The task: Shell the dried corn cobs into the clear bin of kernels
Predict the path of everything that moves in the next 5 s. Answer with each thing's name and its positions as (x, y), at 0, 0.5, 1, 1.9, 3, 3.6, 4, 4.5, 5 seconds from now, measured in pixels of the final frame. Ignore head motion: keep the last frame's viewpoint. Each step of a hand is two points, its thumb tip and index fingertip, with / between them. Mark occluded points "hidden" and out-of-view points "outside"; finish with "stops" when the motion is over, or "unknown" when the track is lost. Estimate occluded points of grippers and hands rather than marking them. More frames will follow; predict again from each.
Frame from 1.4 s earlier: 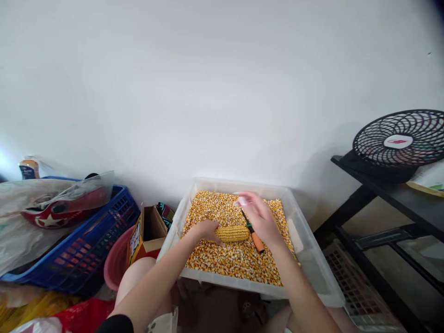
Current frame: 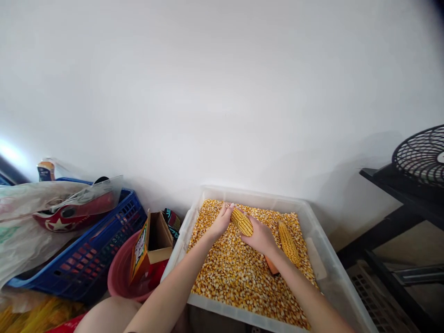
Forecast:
dried yellow corn cob: (245, 225) (242, 224) (245, 228) (248, 234) (253, 236) stops
left hand: (233, 205)/(239, 208) (225, 200)/(236, 198) (234, 207)/(236, 207) (236, 203)/(240, 206) (240, 207)/(242, 211) (241, 208)/(246, 206) stops
right hand: (243, 233)/(244, 217) (238, 233)/(241, 220) (241, 237)/(241, 223) (242, 239)/(239, 229) (251, 239)/(241, 233) (254, 231)/(243, 239) (253, 232)/(243, 239) (252, 232)/(244, 238) (247, 234)/(242, 234)

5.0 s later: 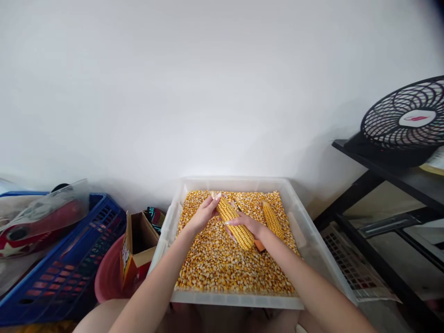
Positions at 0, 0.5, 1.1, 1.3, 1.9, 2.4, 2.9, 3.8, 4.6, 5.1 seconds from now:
left hand: (221, 198)/(226, 197) (222, 198)/(226, 198) (222, 198)/(225, 198) (220, 197)/(225, 195) (220, 199)/(219, 201) (221, 198)/(221, 198) (220, 197)/(221, 196) (220, 200)/(217, 195) (218, 195)/(221, 189) (220, 198)/(213, 194)
right hand: (230, 223)/(226, 223) (228, 225)/(222, 221) (230, 228)/(223, 217) (229, 225)/(222, 220) (226, 229)/(222, 220) (227, 227)/(223, 221) (229, 226)/(224, 223) (225, 226)/(221, 224) (229, 219)/(222, 224) (222, 226)/(223, 204)

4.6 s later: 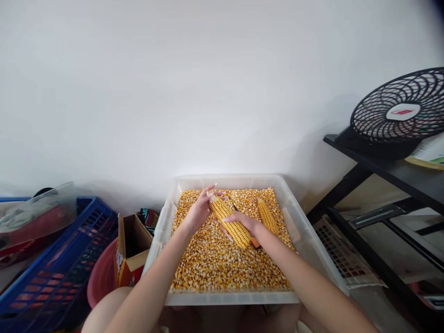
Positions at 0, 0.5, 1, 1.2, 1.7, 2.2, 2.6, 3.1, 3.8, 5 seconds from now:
left hand: (212, 195)/(215, 188) (214, 197)/(207, 194) (212, 195)/(210, 194) (214, 197)/(210, 194) (210, 195)/(206, 193) (214, 197)/(209, 192) (214, 196)/(211, 193) (216, 197)/(212, 192) (215, 198)/(212, 192) (216, 198)/(217, 192)
right hand: (224, 218)/(217, 224) (217, 226)/(218, 203) (217, 226)/(218, 207) (218, 226)/(219, 208) (215, 229)/(215, 214) (219, 229)/(218, 216) (220, 229)/(216, 218) (221, 228)/(217, 221) (222, 229)/(220, 225) (232, 223)/(220, 223)

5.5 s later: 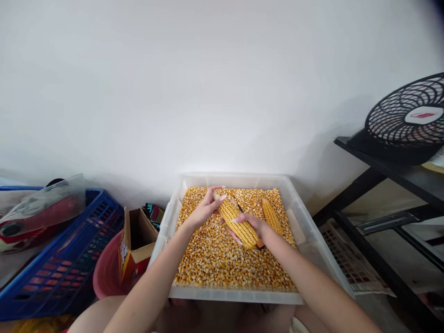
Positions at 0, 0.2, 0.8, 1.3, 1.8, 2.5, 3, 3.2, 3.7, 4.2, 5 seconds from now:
dried yellow corn cob: (239, 224) (228, 217) stops
left hand: (223, 197)/(223, 189) (213, 188)/(218, 187) (219, 193)/(219, 189) (217, 192)/(219, 187) (218, 193)/(215, 190) (219, 193)/(214, 189) (218, 192)/(217, 192) (220, 194)/(215, 193) (218, 193)/(215, 193) (218, 192)/(216, 190) (219, 196)/(213, 191)
right hand: (235, 221)/(223, 224) (221, 224)/(219, 212) (222, 224)/(220, 212) (223, 222)/(222, 214) (223, 223)/(224, 211) (224, 224)/(226, 213) (224, 221)/(229, 209) stops

